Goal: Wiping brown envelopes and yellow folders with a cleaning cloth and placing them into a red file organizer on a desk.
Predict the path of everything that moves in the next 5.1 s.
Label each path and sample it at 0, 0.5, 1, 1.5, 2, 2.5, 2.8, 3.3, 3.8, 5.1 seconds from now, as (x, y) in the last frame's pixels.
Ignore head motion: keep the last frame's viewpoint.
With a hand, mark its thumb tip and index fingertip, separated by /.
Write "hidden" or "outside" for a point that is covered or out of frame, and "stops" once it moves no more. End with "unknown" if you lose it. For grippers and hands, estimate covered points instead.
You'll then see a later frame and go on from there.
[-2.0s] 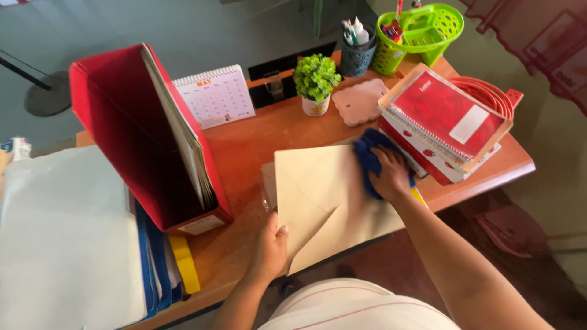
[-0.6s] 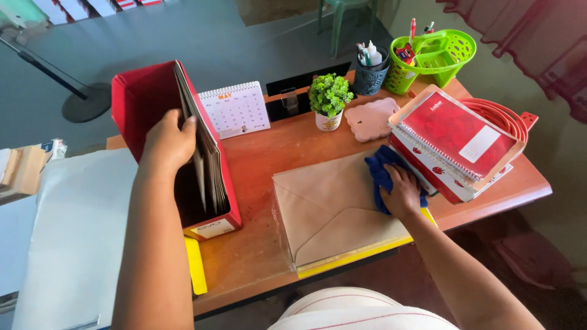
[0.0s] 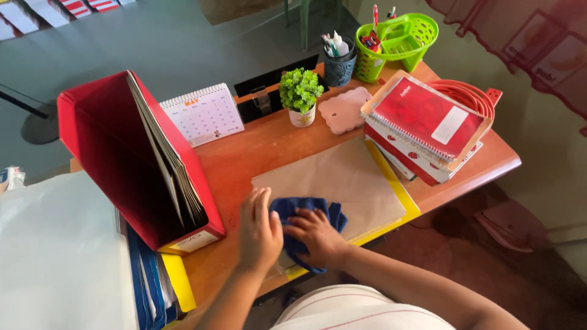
blue cleaning cloth: (305, 225) (304, 226) (304, 226) (304, 228) (305, 228) (303, 227) (303, 228) (301, 213) (352, 188) (309, 218)
red file organizer: (139, 165) (139, 165) (144, 157) (169, 152) (170, 150) (194, 154) (195, 133) (187, 138) stops
brown envelope: (332, 194) (332, 194) (332, 194) (332, 194) (332, 194) (332, 194) (332, 194) (332, 194) (319, 208) (303, 234)
left hand: (274, 211)/(269, 189) (262, 226)/(254, 206) (194, 179)/(158, 161) (186, 194)/(179, 192) (216, 203)/(183, 187) (212, 219)/(198, 208) (193, 198)/(176, 188) (270, 242)/(257, 226) (288, 248)/(266, 230) (258, 267)/(256, 250)
right hand: (302, 253)/(286, 227) (307, 259)/(288, 232) (307, 259)/(289, 232) (307, 258)/(290, 232) (308, 257)/(291, 232) (306, 257)/(289, 231) (306, 257)/(289, 232) (306, 232)/(293, 204) (347, 207)/(344, 186) (315, 243)/(302, 223)

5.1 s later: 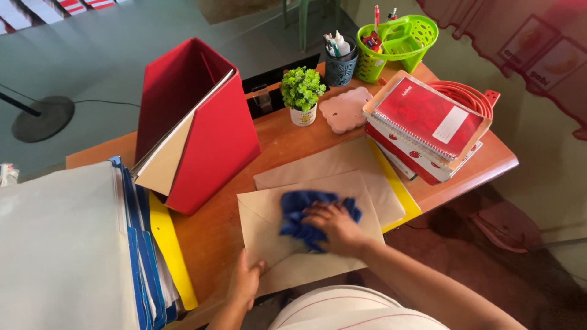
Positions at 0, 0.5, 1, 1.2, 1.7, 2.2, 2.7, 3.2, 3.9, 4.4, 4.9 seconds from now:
blue cleaning cloth: (314, 215) (374, 178) (373, 177) (373, 176) (372, 177) (296, 225) (376, 173) (286, 242) (317, 208) (379, 177) (380, 180)
brown envelope: (308, 231) (226, 157) (68, 110) (139, 125) (189, 115) hidden hidden hidden hidden hidden hidden
brown envelope: (330, 163) (330, 163) (330, 163) (330, 163) (330, 163) (330, 163) (324, 200) (319, 217) (316, 229) (316, 212) (43, 96)
left hand: (261, 264)/(259, 248) (174, 221)/(168, 211) (27, 204)/(7, 169) (82, 177)/(74, 145) (167, 131)/(169, 113) (264, 215)/(274, 215) (294, 238)/(270, 226) (271, 268)/(267, 261) (276, 267)/(272, 258) (258, 242)/(247, 231) outside
right hand: (319, 240)/(306, 220) (366, 199)/(370, 175) (363, 197)/(367, 174) (363, 197)/(368, 173) (362, 198)/(366, 174) (296, 244)/(289, 218) (362, 184)/(368, 164) (289, 272)/(269, 249) (308, 232)/(303, 211) (362, 192)/(369, 171) (367, 191)/(376, 172)

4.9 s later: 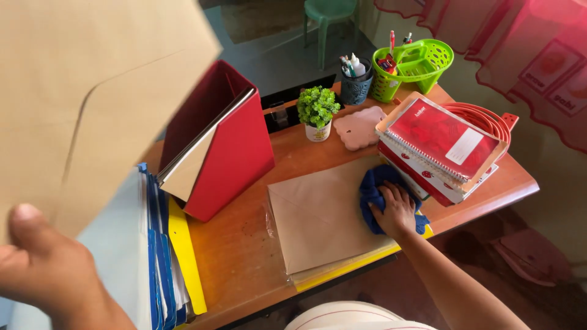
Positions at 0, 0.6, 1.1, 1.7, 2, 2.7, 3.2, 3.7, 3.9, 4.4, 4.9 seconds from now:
blue cleaning cloth: (385, 195) (386, 194) (384, 194) (331, 206) (303, 227) (316, 236) (300, 217) (365, 186) stops
brown envelope: (87, 105) (116, 132) (207, 115) hidden hidden hidden hidden hidden hidden hidden hidden
brown envelope: (335, 215) (335, 215) (335, 215) (335, 215) (335, 215) (317, 224) (323, 232) (302, 235) (225, 190) (85, 136) (189, 111)
left hand: (24, 215)/(25, 221) (60, 197)/(55, 186) (185, 139)/(187, 129) (274, 233)/(265, 216) (293, 256)/(273, 236) (271, 271)/(270, 264) (274, 254)/(282, 252) (249, 256)/(251, 258) (171, 244)/(177, 257) (21, 217)/(29, 218) (162, 139)/(164, 126)
right hand: (372, 205)/(381, 187) (372, 205)/(381, 187) (367, 205)/(378, 189) (324, 223)/(325, 205) (295, 252)/(294, 226) (320, 265)/(306, 242) (304, 238)/(297, 218) (355, 202)/(352, 179) (358, 204)/(357, 181) stops

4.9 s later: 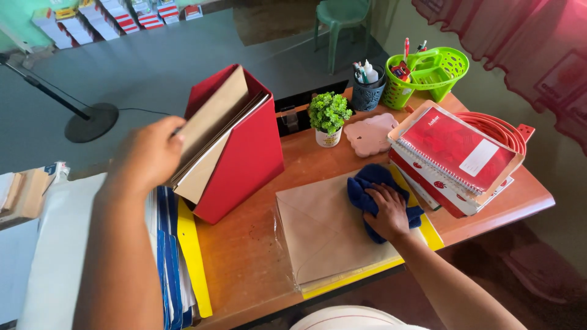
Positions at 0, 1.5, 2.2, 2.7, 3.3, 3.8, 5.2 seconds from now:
blue cleaning cloth: (380, 197) (352, 209) (358, 215) (376, 199) (387, 198) (388, 199) (372, 192)
brown envelope: (341, 225) (336, 225) (318, 241) (339, 260) (102, 119) (177, 160) hidden
left hand: (179, 141)/(181, 128) (291, 256)/(285, 255) (281, 281)/(284, 277) (282, 281)/(282, 271) (34, 240)/(48, 242) (139, 197)/(129, 181) (301, 264)/(283, 242)
right hand: (367, 214)/(369, 190) (344, 230)/(342, 210) (349, 245)/(345, 225) (362, 216)/(364, 195) (375, 214)/(380, 193) (375, 215)/(380, 194) (355, 203)/(361, 186)

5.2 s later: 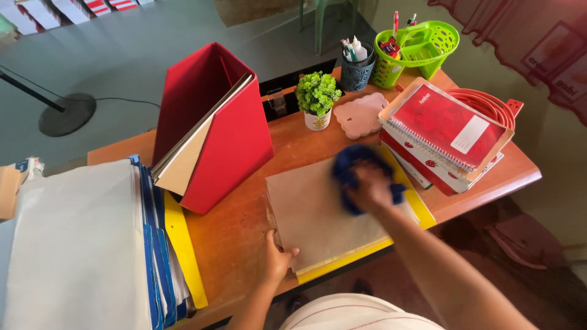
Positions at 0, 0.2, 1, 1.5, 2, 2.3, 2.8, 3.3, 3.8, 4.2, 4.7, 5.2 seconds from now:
blue cleaning cloth: (363, 177) (374, 176) (337, 215) (367, 179) (375, 179) (374, 178) (374, 178) (354, 192) (357, 183) (311, 204) (374, 188) (383, 184)
brown envelope: (336, 208) (336, 208) (320, 216) (311, 231) (56, 101) (117, 146) (200, 126) hidden hidden hidden hidden hidden
brown envelope: hidden hidden hidden hidden (334, 212) (334, 212) (334, 212) (334, 212) (326, 212) (325, 218) (328, 210) (86, 96)
left hand: (294, 252)/(275, 232) (294, 250)/(276, 231) (277, 258)/(267, 245) (254, 265)/(254, 240) outside/(2, 251) (40, 228)/(34, 235) (177, 141)/(172, 135) (289, 242)/(274, 221) (287, 259)/(273, 237) (285, 256)/(280, 243) (284, 246)/(283, 238) (54, 215)/(51, 217)
right hand: (347, 188)/(352, 171) (352, 186)/(362, 174) (328, 240)/(325, 223) (352, 190)/(355, 171) (359, 190)/(365, 172) (359, 190)/(365, 172) (357, 190)/(364, 174) (336, 206)/(342, 188) (346, 200)/(346, 179) (308, 228)/(302, 209) (364, 207)/(364, 185) (369, 200)/(374, 182)

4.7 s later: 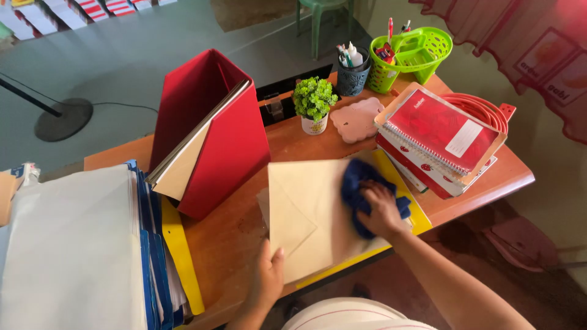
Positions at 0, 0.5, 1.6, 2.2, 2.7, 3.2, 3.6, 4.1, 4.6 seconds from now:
blue cleaning cloth: (369, 194) (378, 190) (363, 198) (367, 188) (282, 229) (325, 214) (373, 211) (401, 206) (402, 205)
brown envelope: (323, 216) (80, 108) hidden hidden hidden hidden hidden hidden hidden
brown envelope: hidden (328, 218) (328, 218) (323, 215) (337, 219) (321, 224) (316, 225) (188, 106) (125, 158)
left hand: (279, 254)/(278, 245) (47, 226)/(43, 228) (249, 219)/(246, 209) (284, 255)/(277, 244) (291, 268)/(288, 253) (287, 270)/(286, 253) (283, 272)/(287, 253) (139, 220)/(135, 244) (44, 230)/(44, 197)
right hand: (359, 213)/(359, 191) (364, 206)/(369, 188) (349, 215)/(353, 195) (353, 204)/(357, 186) (280, 247)/(276, 227) (317, 227)/(319, 208) (359, 228)/(363, 210) (387, 207)/(402, 194) (388, 206)/(403, 193)

